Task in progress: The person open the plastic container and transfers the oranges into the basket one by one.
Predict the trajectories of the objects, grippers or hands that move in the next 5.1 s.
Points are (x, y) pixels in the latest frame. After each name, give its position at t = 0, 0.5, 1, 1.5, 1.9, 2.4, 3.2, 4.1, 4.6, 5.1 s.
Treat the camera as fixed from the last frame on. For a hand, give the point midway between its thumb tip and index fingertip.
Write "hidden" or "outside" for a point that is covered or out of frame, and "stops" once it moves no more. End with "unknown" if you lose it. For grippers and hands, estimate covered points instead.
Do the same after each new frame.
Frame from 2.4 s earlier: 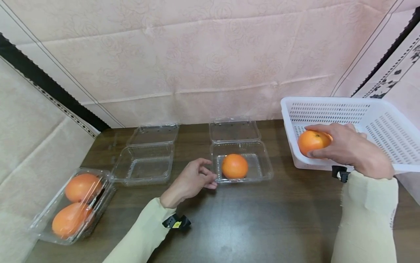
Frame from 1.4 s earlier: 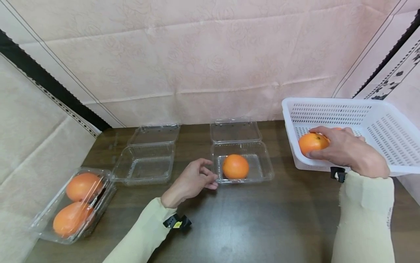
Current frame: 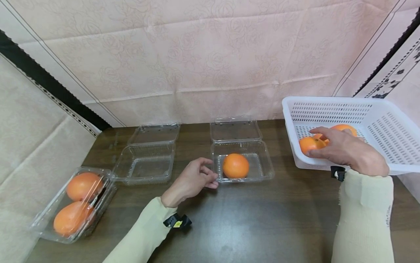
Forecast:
right hand: (308, 143) (304, 141) (298, 137) (292, 136) (286, 137) (274, 140) (260, 146) (251, 151) (243, 155) (236, 160)

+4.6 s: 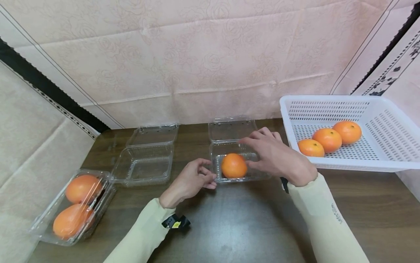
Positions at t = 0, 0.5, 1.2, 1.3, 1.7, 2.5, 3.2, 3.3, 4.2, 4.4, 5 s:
orange: (234, 167) (234, 167) (233, 167) (233, 167) (235, 166) (241, 165) (243, 165) (243, 165) (244, 163) stops
right hand: (241, 155) (234, 160) (229, 166) (230, 166) (232, 166) (241, 165) (239, 166) (239, 166) (239, 163) stops

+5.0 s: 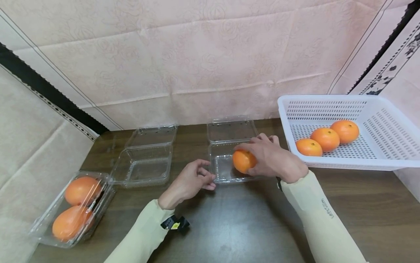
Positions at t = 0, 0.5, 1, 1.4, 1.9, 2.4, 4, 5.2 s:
orange: (245, 161) (247, 159) (247, 159) (248, 157) (252, 155) (255, 153) (260, 151) (268, 147)
right hand: (240, 161) (243, 160) (242, 160) (243, 159) (247, 156) (251, 154) (255, 152) (264, 148)

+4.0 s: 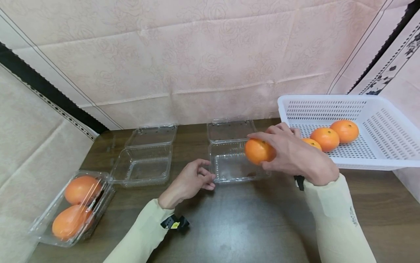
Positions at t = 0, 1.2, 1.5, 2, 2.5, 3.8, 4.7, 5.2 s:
orange: (260, 150) (268, 147) (270, 146) (273, 145) (277, 143) (290, 139) (298, 138) (302, 137)
right hand: (255, 151) (263, 147) (265, 147) (267, 145) (270, 144) (285, 139) (291, 136) (295, 136)

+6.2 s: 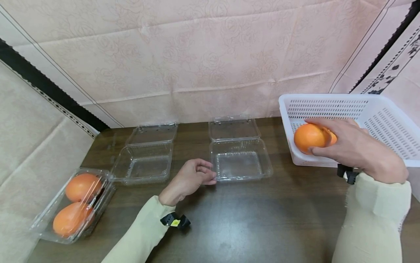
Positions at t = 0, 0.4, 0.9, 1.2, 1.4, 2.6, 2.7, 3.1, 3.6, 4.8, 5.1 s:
right hand: (306, 135) (307, 135) (307, 137) (305, 137) (305, 138) (304, 139) (304, 138) (304, 139) (305, 144) (296, 141) (292, 137)

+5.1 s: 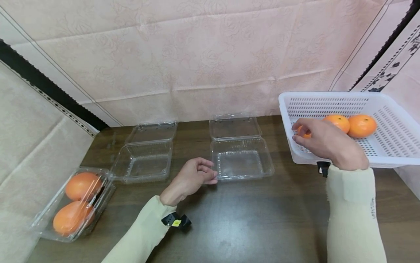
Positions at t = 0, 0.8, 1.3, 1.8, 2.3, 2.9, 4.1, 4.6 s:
clear plastic clamshell container: (239, 147) (239, 147) (238, 147) (235, 147) (230, 148) (224, 148) (206, 148) (200, 148)
left hand: (214, 171) (214, 171) (213, 170) (213, 170) (208, 170) (182, 181) (98, 182) (83, 184)
right hand: (292, 135) (262, 145) (261, 152) (262, 155) (254, 149) (248, 145) (228, 144) (223, 145)

